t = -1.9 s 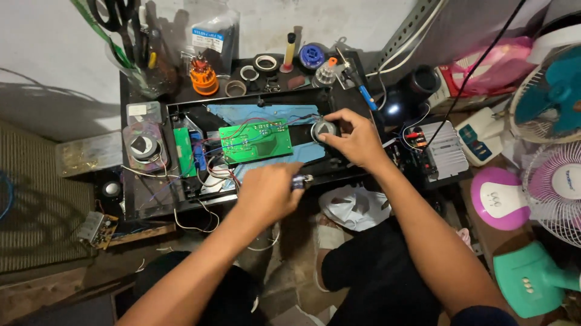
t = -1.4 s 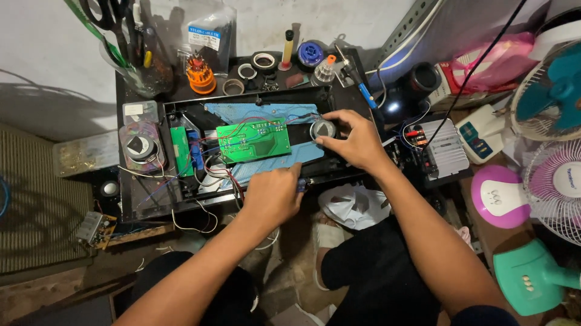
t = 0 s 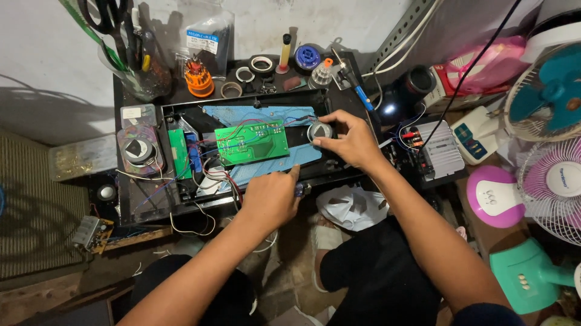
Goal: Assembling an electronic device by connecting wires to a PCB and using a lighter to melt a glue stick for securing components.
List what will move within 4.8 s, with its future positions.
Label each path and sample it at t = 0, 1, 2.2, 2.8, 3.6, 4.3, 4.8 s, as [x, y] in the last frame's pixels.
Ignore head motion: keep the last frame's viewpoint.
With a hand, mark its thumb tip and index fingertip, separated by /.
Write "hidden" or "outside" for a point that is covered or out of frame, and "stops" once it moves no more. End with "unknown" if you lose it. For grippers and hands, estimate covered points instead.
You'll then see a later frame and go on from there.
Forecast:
purple lighter: [301, 189] [301, 193] [301, 191] [301, 185] [311, 183] stops
left hand: [293, 197]/[295, 169] [294, 202]/[294, 169] [295, 200]/[294, 168] [300, 197]/[295, 164] [314, 193]/[304, 155] stops
right hand: [317, 142]/[321, 119] [318, 134]/[337, 107] [310, 133]/[315, 115] stops

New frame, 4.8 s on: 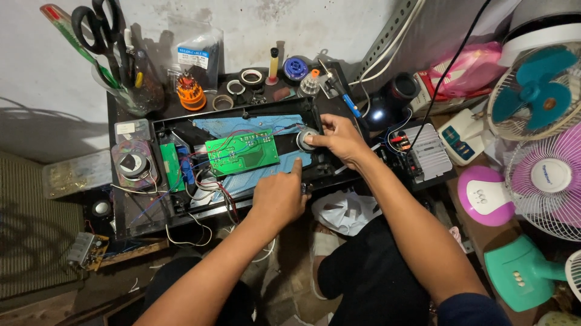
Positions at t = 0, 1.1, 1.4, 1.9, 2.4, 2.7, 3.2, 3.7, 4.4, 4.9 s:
purple lighter: [304, 188] [306, 194] [307, 194] [305, 192] [305, 191] [304, 190] [305, 190] [295, 179] [161, 178] [143, 180]
left hand: [305, 199]/[296, 161] [306, 205]/[297, 159] [307, 204]/[297, 159] [307, 204]/[296, 157] [305, 202]/[296, 160] [304, 202]/[295, 162] [306, 201]/[295, 162] [298, 188]/[295, 161] [180, 179]/[168, 187] [162, 174]/[162, 189]
right hand: [300, 141]/[304, 122] [310, 142]/[314, 111] [309, 143]/[314, 112] [308, 141]/[313, 110] [301, 139]/[305, 117] [299, 139]/[305, 118] [300, 139]/[305, 119] [299, 139]/[303, 119] [309, 137]/[313, 119] [308, 136]/[315, 108]

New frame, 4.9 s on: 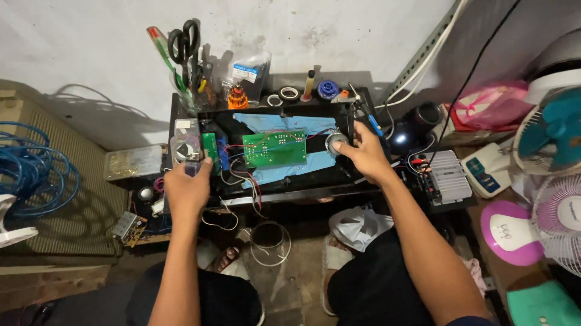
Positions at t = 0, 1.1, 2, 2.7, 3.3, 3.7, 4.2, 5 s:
thin red and blue speaker wires: [312, 135] [312, 153] [319, 145] [318, 142] [318, 142] [317, 142] [327, 133] [323, 131]
left hand: [207, 162]/[205, 175] [209, 164]/[202, 171] [212, 160]/[207, 173] [213, 164]/[208, 173] [211, 166]/[208, 177] [210, 165]/[206, 174] [219, 157]/[210, 156] [211, 157]/[203, 153]
right hand: [332, 145]/[341, 122] [341, 157]/[382, 118] [351, 149]/[403, 104] [351, 148]/[399, 103] [348, 146]/[393, 104] [347, 147]/[391, 104] [357, 138]/[387, 104] [352, 137]/[376, 107]

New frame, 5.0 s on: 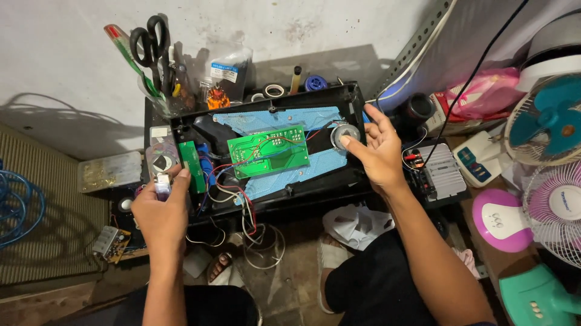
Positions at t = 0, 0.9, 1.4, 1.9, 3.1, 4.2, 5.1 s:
purple lighter: [163, 187] [165, 185] [163, 186] [168, 184] [130, 220] [122, 212] [126, 206]
black device housing with green circuit board: [270, 153] [267, 155] [268, 155] [269, 156] [277, 166] [276, 159] [279, 157]
left hand: [190, 173]/[181, 168] [193, 174]/[182, 169] [191, 172]/[180, 167] [195, 172]/[185, 167] [163, 232]/[172, 213] [148, 223]/[164, 199] [153, 212]/[172, 195]
right hand: [344, 140]/[369, 107] [340, 146]/[367, 108] [342, 144]/[366, 108] [341, 143]/[362, 112] [346, 139]/[340, 124] [343, 140]/[338, 138] [347, 139]/[344, 130]

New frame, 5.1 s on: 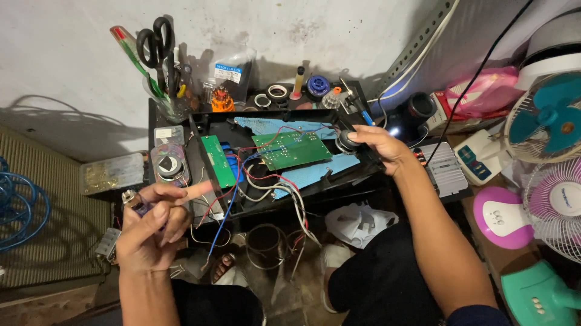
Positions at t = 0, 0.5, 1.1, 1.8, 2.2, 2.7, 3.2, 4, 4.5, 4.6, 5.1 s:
purple lighter: [138, 205] [163, 200] [157, 189] [181, 186] [182, 182] [183, 183] [183, 183] [190, 183] [187, 182] [184, 183] [249, 164]
black device housing with green circuit board: [285, 156] [283, 154] [277, 153] [275, 160] [273, 161] stops
left hand: [164, 210]/[183, 194] [184, 181]/[194, 190] [182, 177]/[187, 182] [211, 178]/[204, 195] [206, 180]/[199, 192] [205, 179]/[199, 192] [209, 177]/[202, 189] [215, 180]/[209, 185] [208, 176]/[199, 183] [208, 173]/[202, 183] [268, 169]/[254, 167]
right hand: [351, 137]/[347, 129] [346, 138]/[347, 121] [351, 140]/[362, 105] [340, 147]/[347, 126] [329, 153]/[338, 132] [334, 150]/[340, 132] [334, 151]/[339, 133] [334, 152]/[339, 134] [365, 154]/[358, 149] [375, 177]/[369, 166] [373, 176]/[370, 168]

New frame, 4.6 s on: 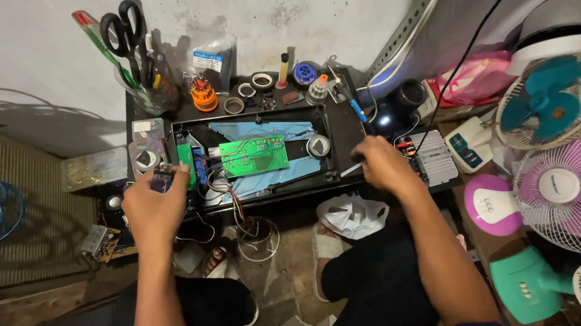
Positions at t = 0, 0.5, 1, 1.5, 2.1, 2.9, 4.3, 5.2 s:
purple lighter: [162, 179] [230, 159] [287, 136] [293, 121] [309, 94] [301, 112] hidden [290, 167]
translucent white glue stick: [352, 168] [349, 166] [349, 141] [360, 119] [357, 120] [349, 117] [339, 106] [361, 107]
thin red and blue speaker wires: [290, 137] [290, 137] [299, 133] [304, 132] [311, 120] [308, 128] [322, 174] [316, 174]
left hand: [186, 168]/[181, 179] [250, 163]/[236, 161] [285, 147]/[278, 133] [284, 129]/[281, 122] [304, 104]/[300, 92] [295, 123]/[291, 111] [309, 222]/[306, 202] [296, 143]/[294, 186]
right hand: [364, 169]/[357, 157] [362, 167]/[359, 159] [354, 153]/[351, 145] [360, 129]/[362, 126] [364, 127]/[365, 124] [361, 124]/[365, 124] [356, 115]/[357, 112] [356, 114]/[354, 100]

